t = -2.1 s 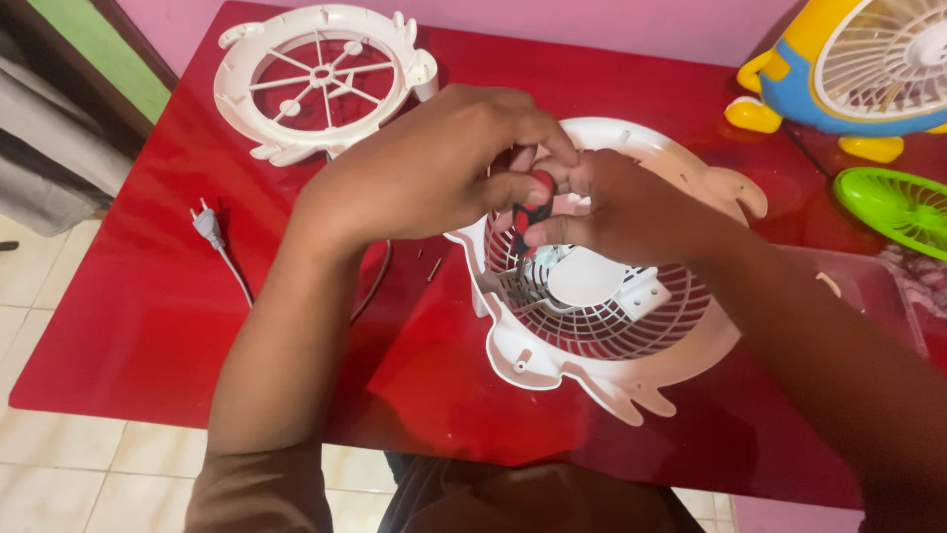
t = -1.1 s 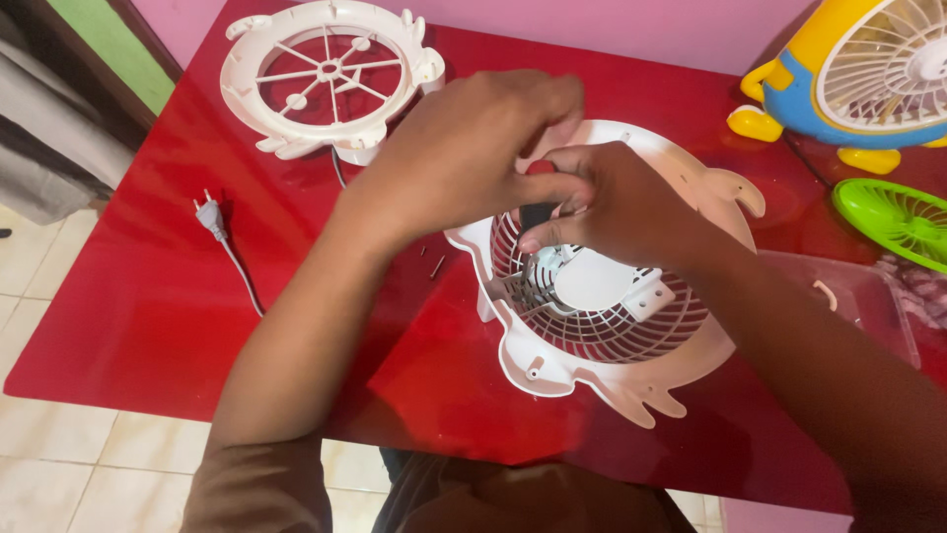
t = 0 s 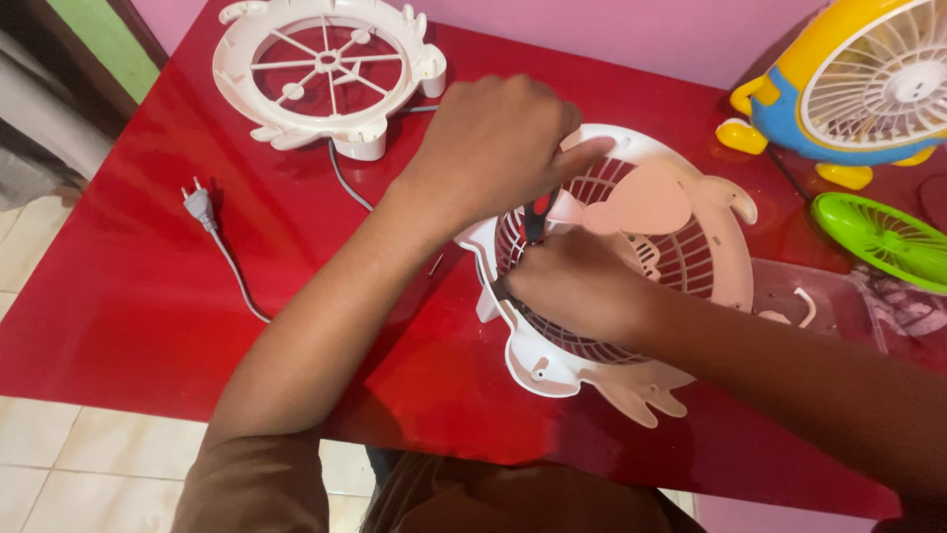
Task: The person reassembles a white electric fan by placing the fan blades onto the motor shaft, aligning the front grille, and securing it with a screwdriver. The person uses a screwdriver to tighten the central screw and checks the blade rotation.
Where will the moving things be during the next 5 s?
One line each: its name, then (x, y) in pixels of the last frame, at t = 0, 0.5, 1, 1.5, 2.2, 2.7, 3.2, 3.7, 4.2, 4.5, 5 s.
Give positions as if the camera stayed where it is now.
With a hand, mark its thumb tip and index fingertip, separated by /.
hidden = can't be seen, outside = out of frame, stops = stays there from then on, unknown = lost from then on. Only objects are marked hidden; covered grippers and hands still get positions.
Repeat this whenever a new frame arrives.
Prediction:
red and black screwdriver: (534, 227) (541, 218) (551, 217) (547, 217) (532, 153) (602, 171) (679, 190) (764, 210) (786, 328) (739, 348) hidden
white fan blades with motor: (599, 219) (599, 219) (599, 219) (599, 219) (599, 219) (599, 219) (599, 219) (599, 219) (662, 219) (634, 222) (626, 220)
left hand: (604, 153)/(547, 150) (585, 168)/(551, 154) (582, 181)/(560, 159) (581, 177)/(549, 157) (569, 78)/(506, 84) unknown
right hand: (539, 289)/(538, 291) (542, 299)/(548, 301) (540, 295)/(550, 295) (548, 294)/(556, 295) (582, 282)/(578, 269) (499, 284)/(490, 267) (474, 219)/(471, 154) (716, 241)/(731, 183) (747, 309)/(761, 272) (703, 343)/(719, 308) (660, 358)/(664, 344)

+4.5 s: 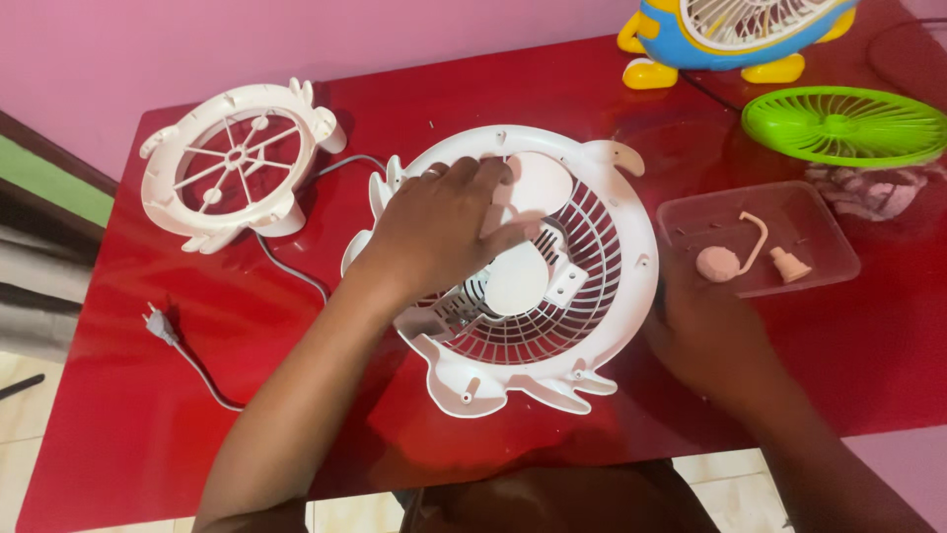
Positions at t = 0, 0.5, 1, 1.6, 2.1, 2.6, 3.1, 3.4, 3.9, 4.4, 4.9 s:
red and black screwdriver: (661, 308) hidden hidden (630, 340) stops
white fan blades with motor: (503, 222) (509, 216) (500, 219) (503, 235) (492, 182) (499, 152) (501, 166) (490, 169) (500, 220) (503, 229) (509, 233)
left hand: (538, 227)/(508, 169) (528, 229)/(517, 161) (523, 238)/(488, 177) (505, 244)/(504, 203) (482, 220)/(497, 160) (486, 191)/(494, 127) (490, 200)/(483, 152) (482, 200)/(481, 149) (496, 228)/(492, 198) (504, 221)/(493, 198) (510, 221)/(502, 203)
right hand: (642, 307)/(652, 266) (619, 331)/(622, 313) (617, 333)/(623, 318) (634, 346)/(654, 316) (586, 239)/(599, 180) (509, 234)/(509, 165) (518, 238)/(515, 170) (554, 223)/(550, 163) (741, 122)/(715, 96) (624, 208)/(635, 149) (602, 206)/(613, 158)

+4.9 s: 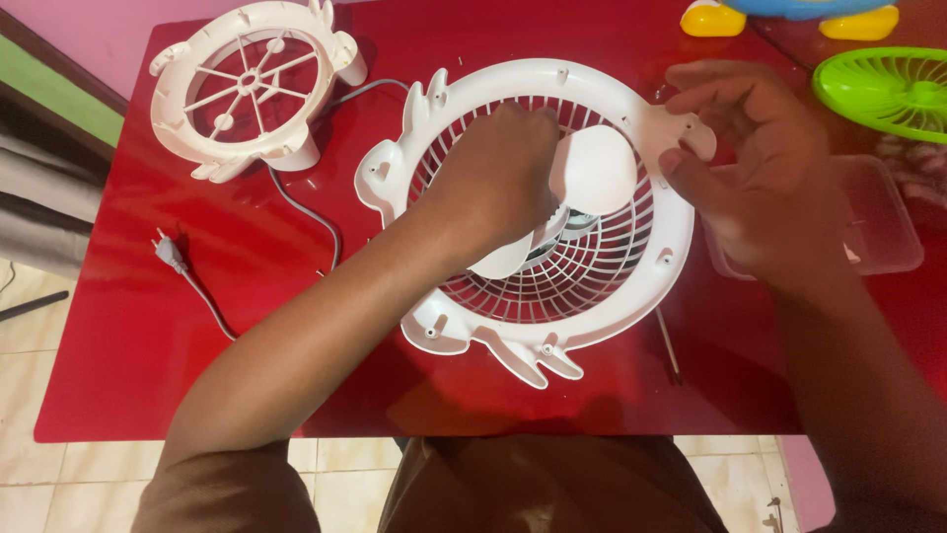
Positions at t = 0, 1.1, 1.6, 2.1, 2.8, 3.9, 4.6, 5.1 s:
white fan blades with motor: (542, 190) (542, 194) (546, 197) (543, 197) (543, 197) (506, 204) (513, 196) (514, 202)
left hand: (546, 177)/(539, 155) (544, 176)/(545, 153) (543, 187)/(546, 166) (530, 200)/(545, 158) (535, 197)/(536, 172) (463, 249)/(462, 198) (445, 261)/(462, 218) (439, 266)/(457, 227)
right hand: (659, 164)/(680, 106) (655, 173)/(670, 122) (651, 172)/(666, 124) (644, 168)/(661, 113) (643, 175)/(642, 130) (526, 237)/(488, 173) (538, 218)/(507, 177) (546, 225)/(501, 190)

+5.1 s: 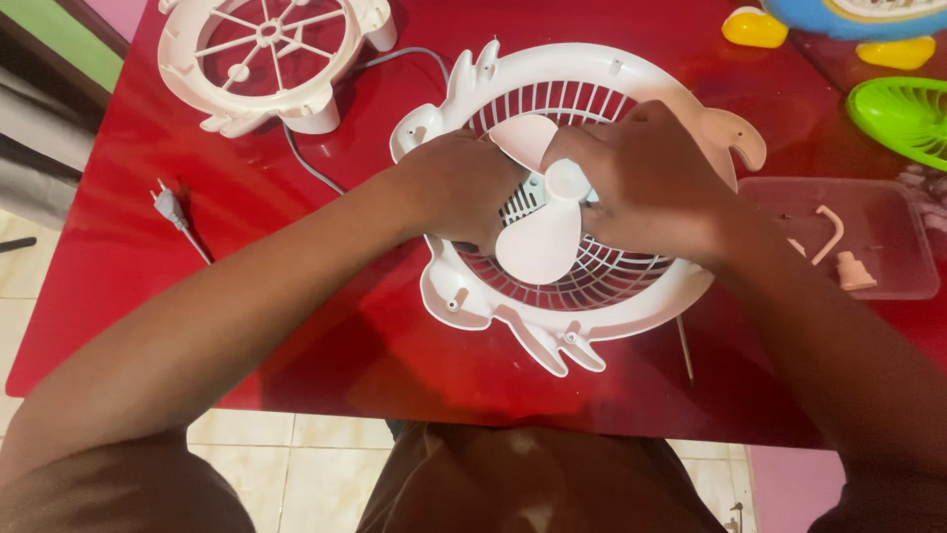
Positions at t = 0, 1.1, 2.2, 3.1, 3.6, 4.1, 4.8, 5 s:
white fan housing with grille: (577, 195) (577, 195) (571, 185) (570, 197) (571, 210) (579, 219) (576, 201) (573, 205)
left hand: (476, 244)/(497, 206) (509, 243)/(504, 207) (508, 237)/(514, 185) (482, 223)/(487, 184) (447, 173)/(439, 86) (461, 163)/(458, 87) (458, 155)/(456, 82) (460, 157)/(461, 80)
right hand: (596, 210)/(554, 169) (577, 204)/(554, 166) (588, 188)/(553, 152) (590, 194)/(547, 170) (604, 196)/(538, 186) (586, 232)/(555, 177) (591, 218)/(549, 182) (595, 204)/(554, 186)

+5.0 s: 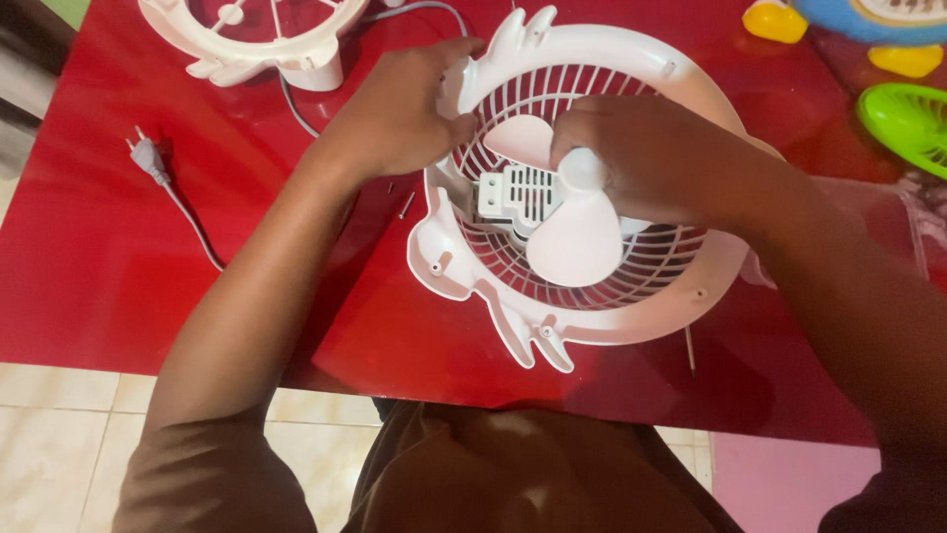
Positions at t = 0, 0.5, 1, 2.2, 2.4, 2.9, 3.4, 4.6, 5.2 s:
white fan blades with motor: (580, 173) (575, 178) (588, 183) (592, 182) (587, 181) (591, 179) (591, 182) (603, 183) (596, 175)
left hand: (473, 125)/(482, 39) (474, 125)/(481, 38) (477, 125)/(480, 40) (503, 195)/(505, 198) (499, 194)/(499, 200) (501, 206)/(530, 199) (507, 203)/(516, 203) (528, 208)/(553, 193) (622, 189)/(584, 157)
right hand: (610, 188)/(569, 164) (592, 196)/(560, 173) (618, 198)/(592, 168) (608, 227)/(564, 113) (578, 245)/(555, 106) (605, 238)/(552, 133) (615, 232)/(554, 136) (713, 155)/(727, 88) (746, 147)/(747, 91)

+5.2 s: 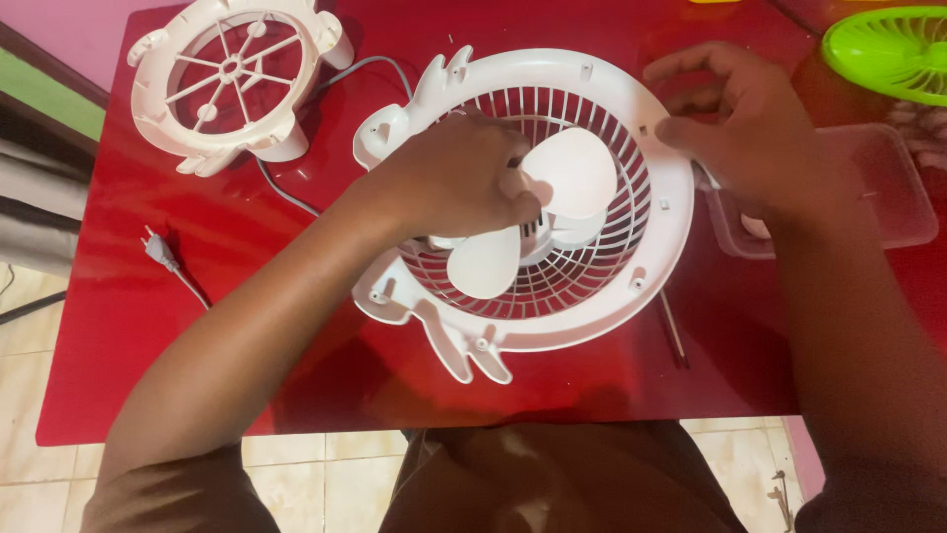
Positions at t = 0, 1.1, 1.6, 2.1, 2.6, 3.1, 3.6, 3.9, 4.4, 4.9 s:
white fan housing with grille: (533, 203) (495, 207) (493, 200) (495, 203) (491, 201) (471, 218) stops
white fan blades with motor: (518, 192) (481, 201) (471, 179) (470, 169) (446, 155) (445, 149) (454, 150) (462, 149) (469, 147) (463, 178)
left hand: (539, 203)/(508, 176) (487, 254)/(523, 142) (475, 211)/(505, 145) (481, 185)/(492, 133) (468, 150)/(470, 100) (480, 137)/(474, 122) (479, 132)/(459, 120) (477, 128)/(449, 121) (433, 242)/(481, 65) (446, 258)/(493, 120)
right hand: (659, 136)/(649, 80) (643, 151)/(625, 101) (641, 145)/(626, 102) (635, 153)/(621, 109) (632, 151)/(617, 106) (556, 179)/(581, 120) (468, 226)/(461, 168) (485, 216)/(482, 184) (480, 219)/(454, 162) (589, 172)/(598, 59)

